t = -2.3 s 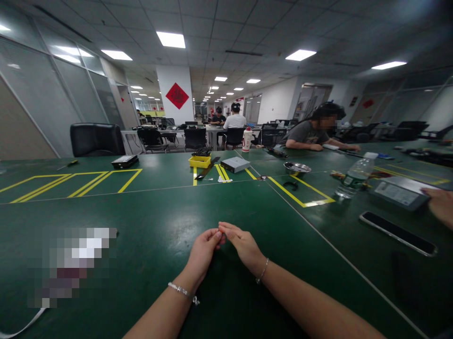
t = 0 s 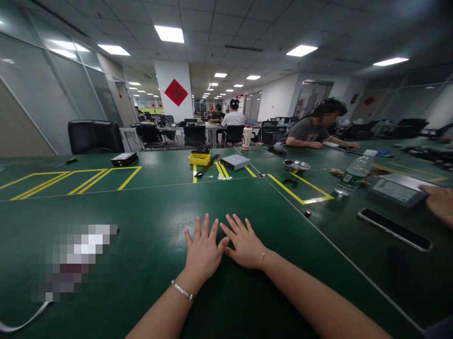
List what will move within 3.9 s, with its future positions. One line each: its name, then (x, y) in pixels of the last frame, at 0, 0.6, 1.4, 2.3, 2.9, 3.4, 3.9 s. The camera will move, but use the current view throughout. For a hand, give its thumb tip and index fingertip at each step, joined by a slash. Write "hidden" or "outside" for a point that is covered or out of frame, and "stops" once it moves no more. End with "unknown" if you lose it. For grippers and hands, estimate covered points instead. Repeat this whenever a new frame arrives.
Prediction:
small black and silver connector: (308, 215) (308, 215) (308, 215) (294, 211) (212, 253) (209, 251) (206, 248)
right hand: (222, 249)/(219, 225) (226, 252)/(220, 231) (312, 218)/(304, 215) (294, 216)/(293, 214) (246, 234)/(242, 219) (310, 224)/(307, 226) (248, 230)/(248, 227)

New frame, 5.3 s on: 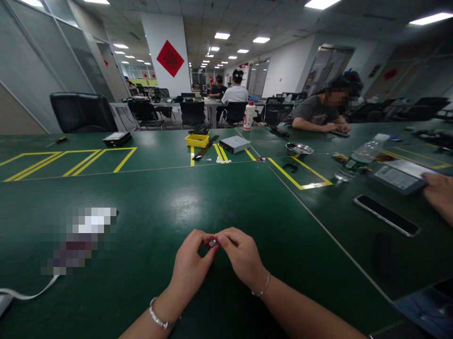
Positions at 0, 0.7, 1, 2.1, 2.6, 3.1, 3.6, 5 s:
small black and silver connector: (212, 243) (210, 244) (209, 244) hidden (313, 207) (313, 207) hidden (215, 240)
small red cap: (216, 240) (214, 239) (213, 240) hidden (315, 206) (315, 206) hidden hidden
left hand: (216, 244)/(215, 243) (214, 247)/(212, 248) (213, 246)/(211, 247) (208, 243)/(209, 235) (207, 244)/(207, 226) (214, 250)/(215, 228) (213, 250)/(215, 229) (214, 238)/(217, 235)
right hand: (220, 237)/(213, 239) (222, 246)/(214, 240) (221, 248)/(214, 243) (311, 204)/(308, 204) (271, 207)/(269, 196) (255, 214)/(251, 201) (310, 210)/(303, 207) (300, 202)/(303, 196)

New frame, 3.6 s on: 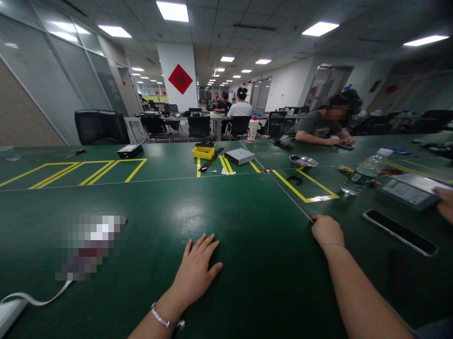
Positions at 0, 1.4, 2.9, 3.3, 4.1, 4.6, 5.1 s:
small black and silver connector: hidden (220, 253) (219, 257) (219, 256) (289, 228) (316, 217) hidden
small red cap: hidden hidden (225, 251) (225, 251) (294, 225) (319, 215) hidden
left hand: (218, 263)/(220, 241) (219, 250)/(223, 247) (220, 258)/(223, 255) (220, 258)/(223, 258) (218, 262)/(218, 242) (210, 248)/(203, 230) (211, 251)/(207, 232)
right hand: (317, 224)/(309, 220) (305, 215)/(309, 209) (227, 254)/(223, 252) (225, 253)/(223, 251) (220, 258)/(222, 255) (317, 216)/(316, 215) (326, 217)/(326, 213)

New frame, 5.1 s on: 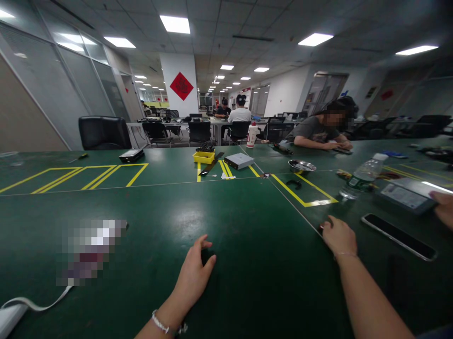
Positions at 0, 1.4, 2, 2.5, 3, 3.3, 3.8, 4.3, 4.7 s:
small black and silver connector: hidden hidden hidden (313, 223) (269, 240) (223, 257) (219, 253) stops
left hand: (211, 255)/(207, 237) (218, 268)/(223, 252) (216, 267)/(223, 260) (216, 266)/(222, 260) (223, 262)/(225, 246) (222, 260)/(227, 250) (220, 258)/(222, 250) (216, 253)/(221, 251) (219, 258)/(222, 253)
right hand: (325, 221)/(325, 217) (322, 232)/(312, 225) (315, 221)/(312, 221) (317, 221)/(313, 221) (235, 256)/(230, 257) (241, 250)/(233, 238) (320, 234)/(317, 232) (292, 230)/(289, 228) (230, 251)/(229, 248)

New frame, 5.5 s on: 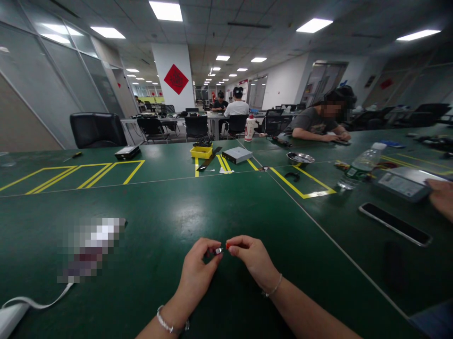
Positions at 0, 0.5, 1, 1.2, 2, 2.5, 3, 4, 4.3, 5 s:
small black and silver connector: (218, 250) (219, 251) (217, 252) (218, 253) (300, 211) (307, 214) (316, 217) hidden hidden hidden
small red cap: (227, 246) (224, 247) (221, 249) (221, 249) (301, 208) (308, 212) (317, 217) stops
left hand: (218, 255)/(221, 248) (219, 255)/(219, 249) (217, 255)/(216, 252) (217, 256)/(217, 253) (218, 253)/(217, 239) (218, 255)/(219, 243) (220, 257)/(221, 236) (223, 260)/(225, 240) (223, 260)/(225, 240) (225, 255)/(227, 251)
right hand: (229, 250)/(227, 244) (229, 252)/(222, 245) (230, 260)/(221, 247) (229, 259)/(221, 249) (302, 209)/(300, 206) (320, 213)/(316, 212) (240, 244)/(234, 225) (317, 220)/(309, 214) (313, 214)/(310, 212) (239, 247)/(233, 245)

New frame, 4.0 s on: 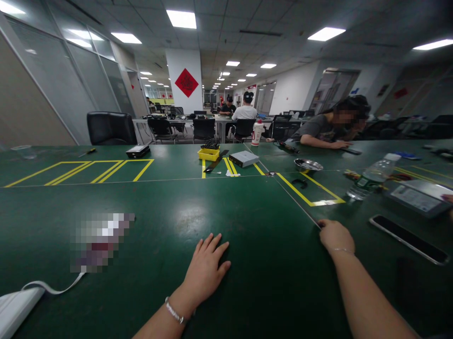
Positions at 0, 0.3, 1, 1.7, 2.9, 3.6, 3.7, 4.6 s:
small red cap: (326, 226) (326, 226) (326, 226) hidden (235, 253) (230, 249) stops
left hand: (227, 262)/(229, 243) (227, 262)/(229, 243) (230, 257)/(232, 254) (222, 249)/(222, 249) (225, 257)/(225, 254) (226, 257)/(229, 252) (226, 257)/(229, 253) (223, 262)/(228, 253)
right hand: (324, 229)/(316, 223) (320, 223)/(316, 220) (244, 250)/(238, 247) (324, 226)/(325, 222) (234, 245)/(231, 245) (234, 251)/(226, 246) (234, 253)/(225, 247) (230, 266)/(228, 246)

